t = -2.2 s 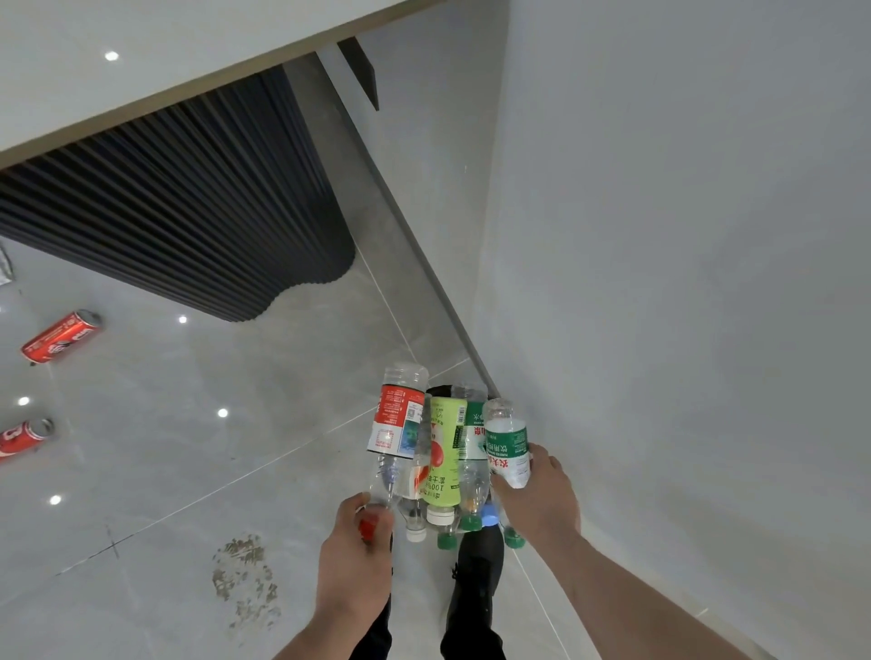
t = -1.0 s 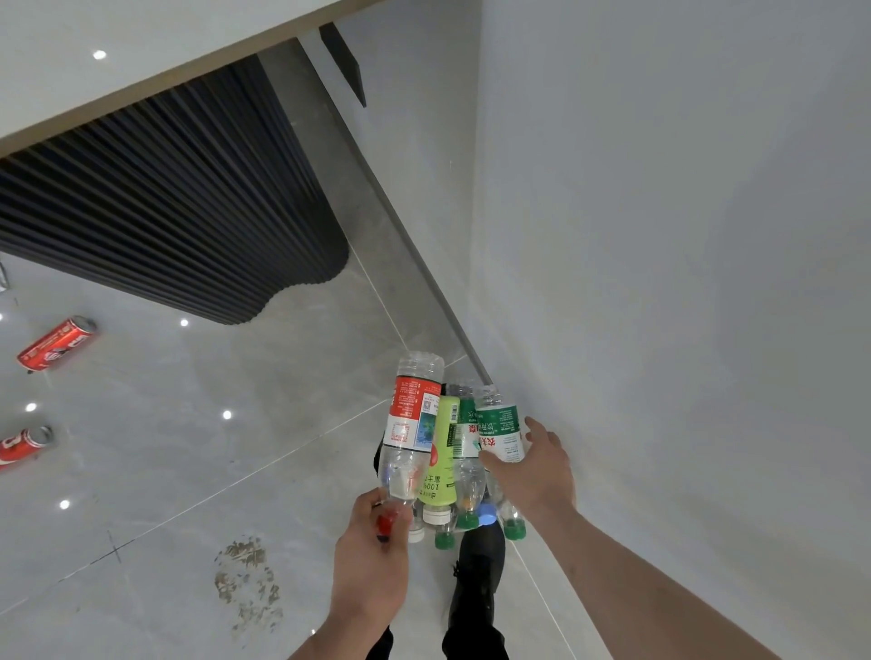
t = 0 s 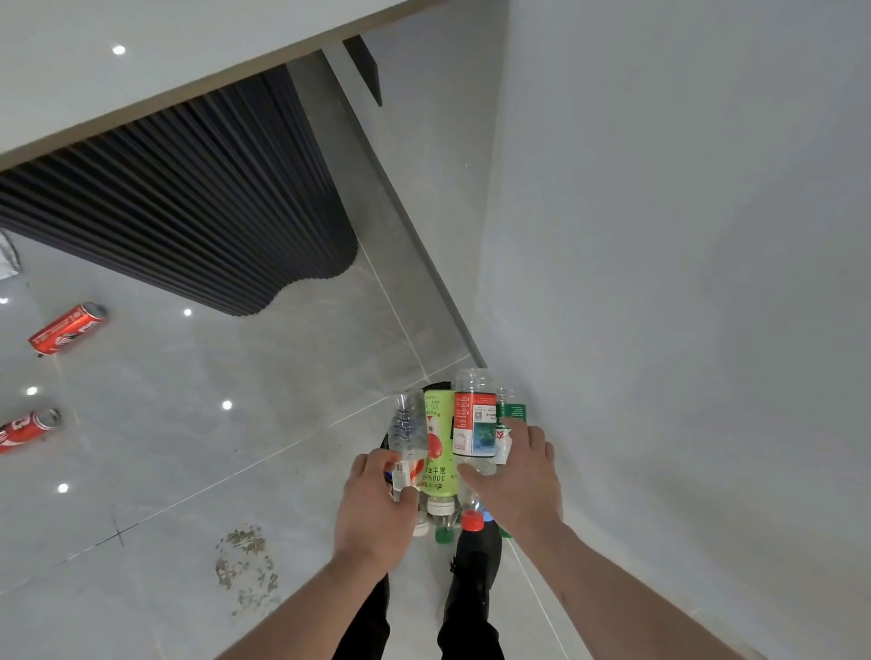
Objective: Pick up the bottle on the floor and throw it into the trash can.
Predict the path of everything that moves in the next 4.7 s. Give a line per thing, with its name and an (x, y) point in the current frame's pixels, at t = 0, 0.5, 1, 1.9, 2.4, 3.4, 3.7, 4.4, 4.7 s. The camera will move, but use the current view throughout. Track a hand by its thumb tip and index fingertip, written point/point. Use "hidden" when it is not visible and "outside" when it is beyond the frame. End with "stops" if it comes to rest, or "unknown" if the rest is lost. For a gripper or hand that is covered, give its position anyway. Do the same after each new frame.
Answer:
clear bottle with red label and cap: (474, 441) (452, 424) (461, 428) (460, 417) (463, 426) (468, 436) (463, 428) stops
left hand: (410, 485)/(401, 453) (419, 457)/(379, 416) (440, 459)/(428, 410) (446, 428)/(441, 378) (451, 370)/(444, 341) (442, 391)/(438, 347) (426, 396)/(422, 353) outside unknown
right hand: (461, 463)/(498, 423) (465, 468)/(497, 421) (462, 479)/(488, 457) (461, 479)/(502, 434) (475, 472)/(505, 422) (495, 441)/(511, 398) (500, 454)/(521, 407) outside unknown

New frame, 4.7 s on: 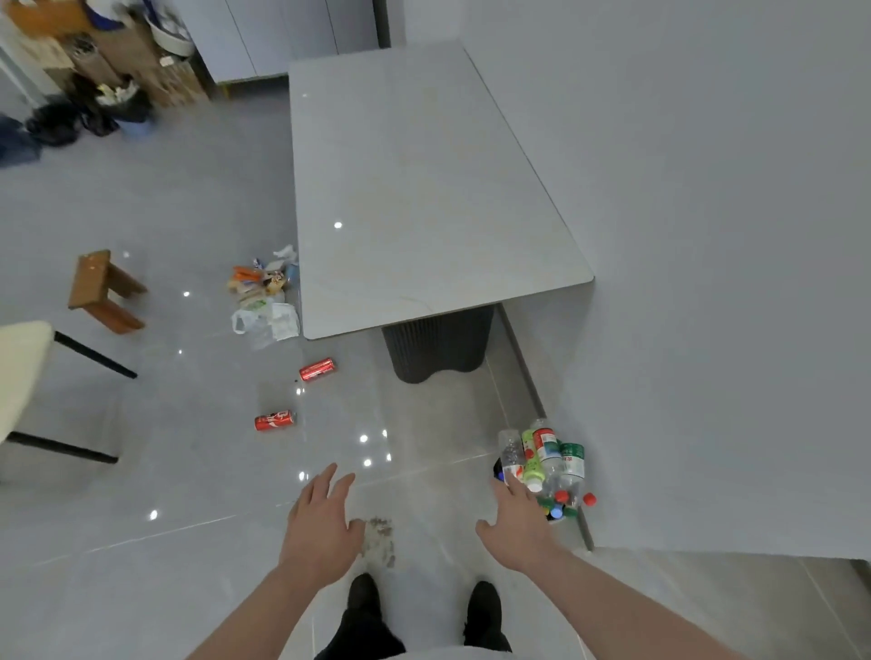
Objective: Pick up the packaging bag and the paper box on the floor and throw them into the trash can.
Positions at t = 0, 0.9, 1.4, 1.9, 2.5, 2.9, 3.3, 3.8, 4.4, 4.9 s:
bunch of orange, blue and yellow wrappers: (246, 278) (246, 278) (246, 278) (246, 278) (246, 278) (246, 278) (246, 278) (246, 278) (254, 271) (249, 255)
left hand: (356, 516)/(348, 470) (98, 423)/(118, 383) (22, 307)/(37, 279) outside/(11, 220) (33, 157)/(56, 145) (92, 133)/(116, 127) (127, 132)/(149, 132) (208, 221)/(222, 221) (244, 272)/(245, 271) (238, 253)/(238, 249)
right hand: (479, 518)/(494, 473) (231, 437)/(268, 405) (134, 323)/(167, 305) (78, 269)/(123, 259) (102, 193)/(137, 190) (141, 167)/(172, 167) (147, 167)/(175, 172) (212, 246)/(232, 255) (255, 285)/(260, 308) (238, 281)/(238, 285)

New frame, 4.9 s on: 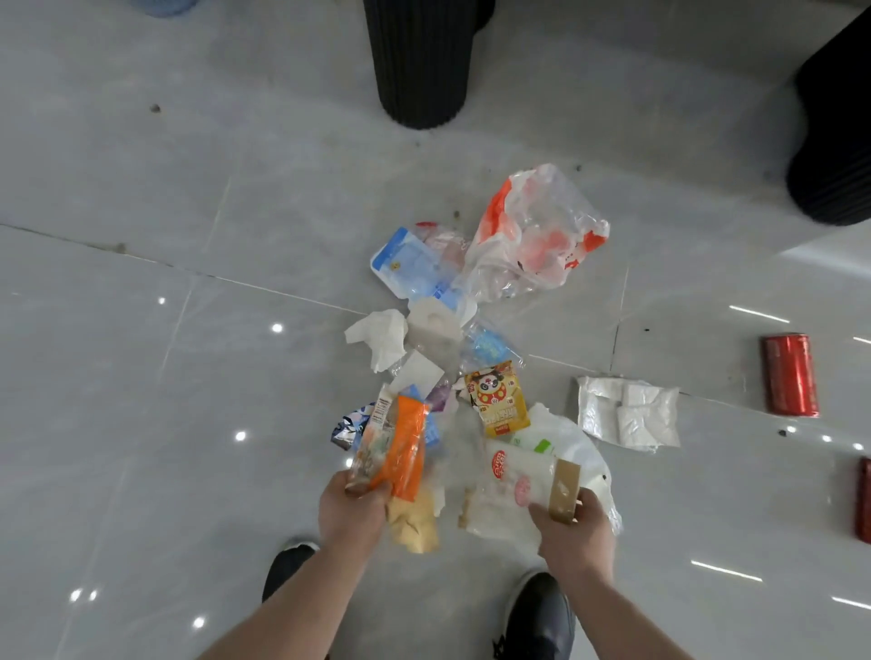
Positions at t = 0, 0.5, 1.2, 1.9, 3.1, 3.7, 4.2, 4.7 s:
bunch of orange, blue and yellow wrappers: (395, 449) (331, 508) hidden hidden hidden outside outside outside
white food packet and plastic bag: (535, 480) (548, 532) hidden hidden hidden outside outside outside
left hand: (388, 483)/(375, 480) (282, 574)/(267, 569) unknown
right hand: (529, 508)/(554, 514) (548, 561)/(585, 572) unknown

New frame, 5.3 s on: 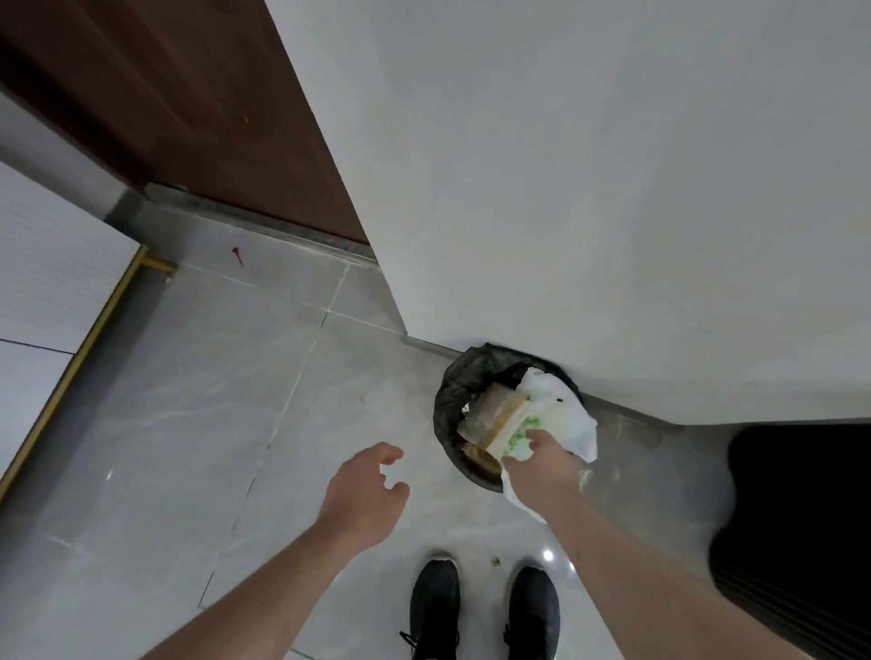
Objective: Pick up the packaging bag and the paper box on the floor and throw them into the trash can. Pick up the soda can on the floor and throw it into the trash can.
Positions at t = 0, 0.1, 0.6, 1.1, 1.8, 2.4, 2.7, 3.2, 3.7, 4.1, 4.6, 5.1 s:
white food packet and plastic bag: (524, 425) (528, 423) (543, 434) (524, 413) (511, 420) stops
clear plastic wrapper: hidden (629, 479) (629, 479) (629, 479) (636, 445) hidden hidden hidden hidden hidden hidden hidden
left hand: (400, 478)/(402, 447) (404, 487)/(408, 455) (471, 528)/(480, 486) (549, 453)/(546, 430) (484, 479)/(490, 450) (464, 610)/(451, 509) outside unknown
right hand: (506, 454)/(529, 431) (520, 470)/(538, 443) (597, 550)/(609, 511) (585, 511)/(598, 488) (610, 514)/(623, 471) (573, 613)/(570, 510) outside unknown

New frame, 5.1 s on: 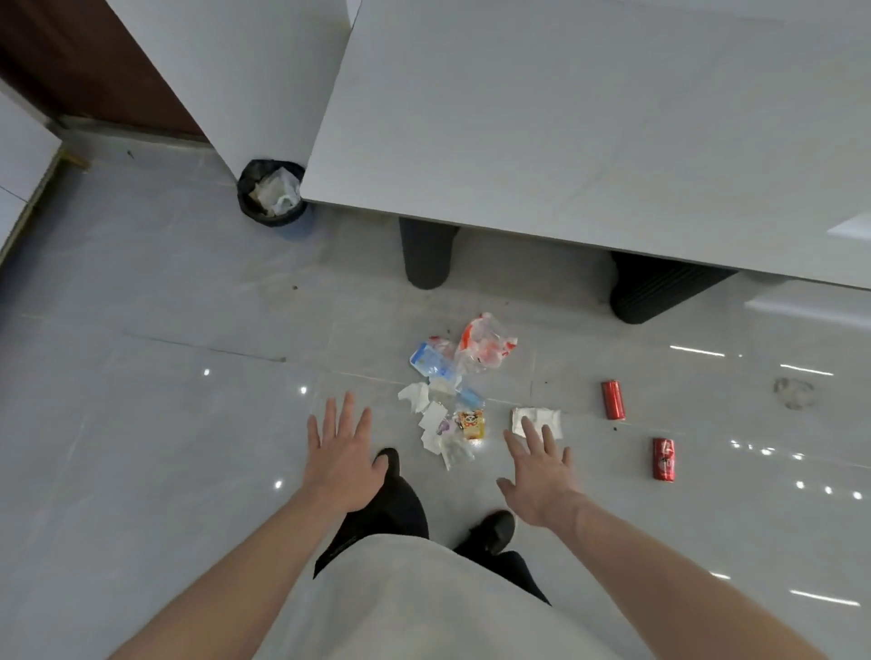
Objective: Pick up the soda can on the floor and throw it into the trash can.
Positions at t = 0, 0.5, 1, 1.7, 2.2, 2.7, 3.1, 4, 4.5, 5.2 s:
slim red soda can: (612, 399) (612, 399) (612, 399) (612, 399) (612, 399) (605, 405) (570, 436) (572, 454) (566, 534) (377, 476)
red soda can with black and white print: (663, 459) (663, 459) (663, 459) (663, 459) (663, 459) (648, 453) (605, 429) (623, 440) (647, 455) (449, 392)
flat white paper packet: (536, 422) (536, 422) (536, 422) (536, 422) (536, 422) (536, 422) (526, 416) (554, 449) (531, 533) (338, 488)
left hand: (385, 449)/(366, 402) (454, 479)/(437, 431) (548, 491)/(518, 450) (592, 477)/(571, 456) (636, 420)/(626, 409) (619, 427)/(611, 421) (568, 442)/(562, 433) (589, 465)/(570, 454) (614, 560)/(562, 538) (425, 494)/(368, 491)
right hand: (501, 476)/(511, 425) (582, 505)/(593, 456) (687, 488)/(679, 440) (707, 487)/(711, 461) (668, 462)/(669, 448) (645, 471)/(638, 458) (607, 439)/(610, 438) (631, 448)/(640, 434) (687, 484)/(685, 455) (462, 425)/(448, 371)

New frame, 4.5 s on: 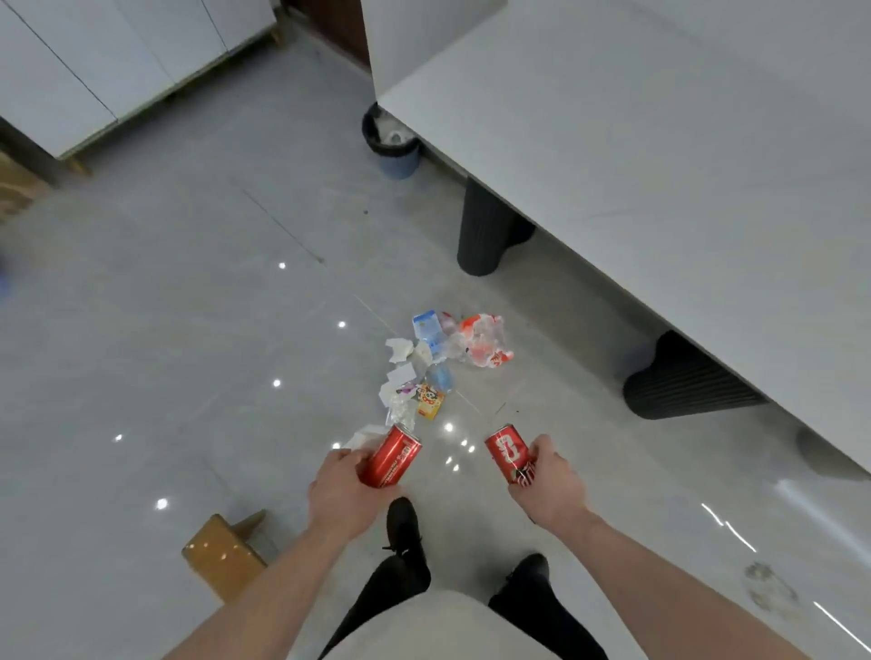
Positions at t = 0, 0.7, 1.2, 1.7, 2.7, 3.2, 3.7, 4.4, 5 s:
slim red soda can: (391, 457) (261, 285) (167, 160) (173, 47) outside outside (373, 40) (386, 83) (381, 85)
red soda can with black and white print: (512, 456) (361, 272) (263, 152) (261, 69) outside outside (396, 65) (399, 100) (402, 97)
flat white paper packet: (365, 438) (231, 278) (139, 147) (147, 30) outside outside (367, 30) (391, 88) (389, 86)
left hand: (404, 489)/(383, 454) (277, 304)/(249, 288) (177, 173)/(149, 157) (169, 54)/(167, 48) outside outside (371, 46)/(373, 42) (387, 83)/(379, 87) (351, 88)/(359, 87)
right hand: (516, 485)/(532, 460) (348, 290)/(370, 251) (253, 164)/(273, 136) (247, 77)/(275, 56) outside outside (384, 60)/(403, 63) (389, 97)/(405, 98) (394, 93)/(409, 96)

